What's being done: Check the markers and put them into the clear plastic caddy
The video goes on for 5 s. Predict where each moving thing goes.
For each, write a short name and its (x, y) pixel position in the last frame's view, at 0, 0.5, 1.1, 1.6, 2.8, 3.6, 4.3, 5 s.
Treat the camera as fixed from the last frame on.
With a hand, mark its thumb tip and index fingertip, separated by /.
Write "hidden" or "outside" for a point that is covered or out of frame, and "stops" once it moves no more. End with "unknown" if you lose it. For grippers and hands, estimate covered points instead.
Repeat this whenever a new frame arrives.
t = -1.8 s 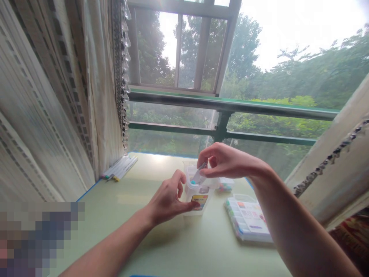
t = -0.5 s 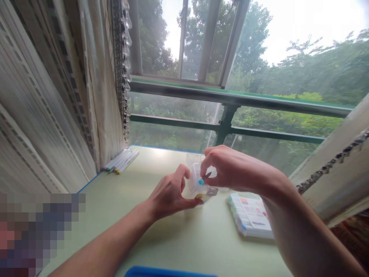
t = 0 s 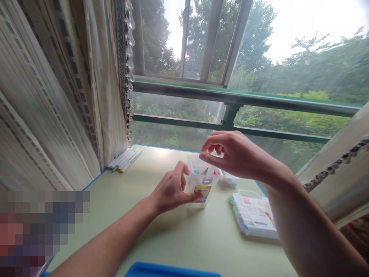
left hand: (203, 197)/(187, 178) (202, 202)/(189, 180) (203, 204)/(189, 182) (202, 204)/(189, 182) (169, 165)/(164, 172) (165, 157)/(164, 166) (150, 158)/(147, 155) (150, 160)/(143, 156)
right hand: (202, 156)/(204, 158) (201, 152)/(207, 156) (197, 157)/(219, 165) (200, 154)/(219, 165) (152, 260)/outside (156, 251)/(171, 259) (158, 253)/(160, 254) (158, 254)/(161, 256)

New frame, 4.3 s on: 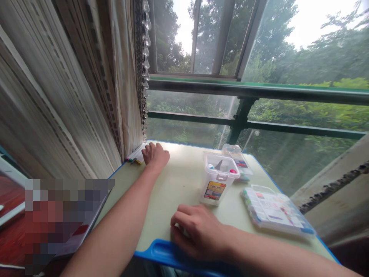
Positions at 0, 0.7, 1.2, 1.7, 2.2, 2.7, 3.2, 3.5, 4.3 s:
white marker with yellow ends: hidden hidden (149, 153) (172, 137) (210, 130) (213, 134) (209, 140) (209, 141) (206, 143)
left hand: (164, 151)/(160, 149) (164, 154)/(157, 150) (160, 157)/(158, 152) (170, 142)/(170, 140) (194, 143)/(200, 135) (198, 146)/(201, 142) (184, 141)/(189, 137) (183, 143)/(189, 141) (181, 144)/(187, 142)
right hand: (175, 233)/(177, 234) (175, 234)/(177, 236) (175, 235)/(177, 236) (173, 237)/(177, 236) (256, 146)/(251, 138) (237, 114)/(233, 118) (231, 144)/(230, 143) (230, 145)/(228, 146) (228, 146)/(226, 145)

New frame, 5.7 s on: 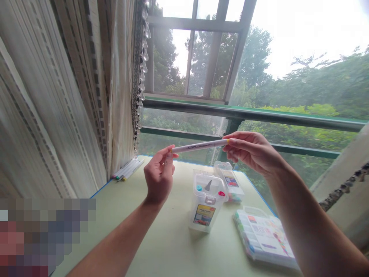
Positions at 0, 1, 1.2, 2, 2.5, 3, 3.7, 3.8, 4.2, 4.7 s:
white marker with yellow ends: (199, 145) (209, 153) (208, 153) (202, 152) (216, 170) (218, 174) stops
left hand: (173, 152)/(174, 147) (178, 165)/(178, 163) (178, 164)/(177, 163) (174, 158)/(173, 159) (186, 168)/(187, 169) stops
right hand: (228, 142)/(223, 140) (235, 145)/(236, 149) (235, 146)/(235, 149) (231, 146)/(230, 147) (248, 170)/(243, 168) (253, 179)/(247, 177) (254, 184)/(251, 177) (253, 184)/(250, 177) (254, 183)/(250, 178) (253, 181)/(248, 178)

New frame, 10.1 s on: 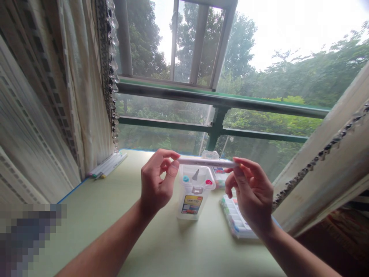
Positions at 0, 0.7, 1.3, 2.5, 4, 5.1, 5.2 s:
white marker with yellow ends: (207, 162) (207, 162) (201, 163) (184, 155) (190, 144) (194, 141) (195, 142)
left hand: (177, 162)/(179, 160) (178, 161)/(180, 156) (183, 165)/(186, 159) (162, 151)/(169, 149) (172, 157)/(174, 158) (176, 164)/(179, 158) (176, 164)/(179, 158)
right hand: (236, 169)/(235, 161) (237, 170)/(236, 166) (221, 171)/(219, 165) (201, 165)/(200, 158) (211, 126)/(209, 128) (213, 123)/(214, 120) (214, 121)/(213, 119)

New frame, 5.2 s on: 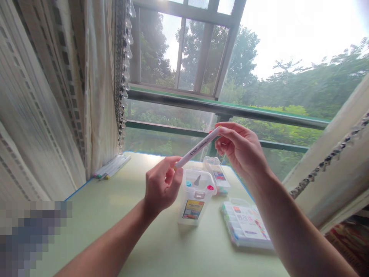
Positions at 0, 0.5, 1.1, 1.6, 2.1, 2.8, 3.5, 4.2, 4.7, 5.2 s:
white marker with yellow ends: (198, 148) (201, 148) (210, 148) (200, 158) (192, 170) (191, 179) (197, 186) (199, 182) stops
left hand: (180, 168)/(182, 163) (180, 168)/(184, 164) (180, 171)/(185, 170) (181, 173)/(186, 172) stops
right hand: (217, 130)/(216, 128) (220, 126)/(219, 125) (226, 126)/(224, 124) (211, 136)/(208, 134) (192, 155)/(193, 154) (190, 172)/(195, 170) (194, 184)/(199, 179) (194, 173)/(202, 176) (199, 177)/(205, 183) (194, 164)/(204, 169)

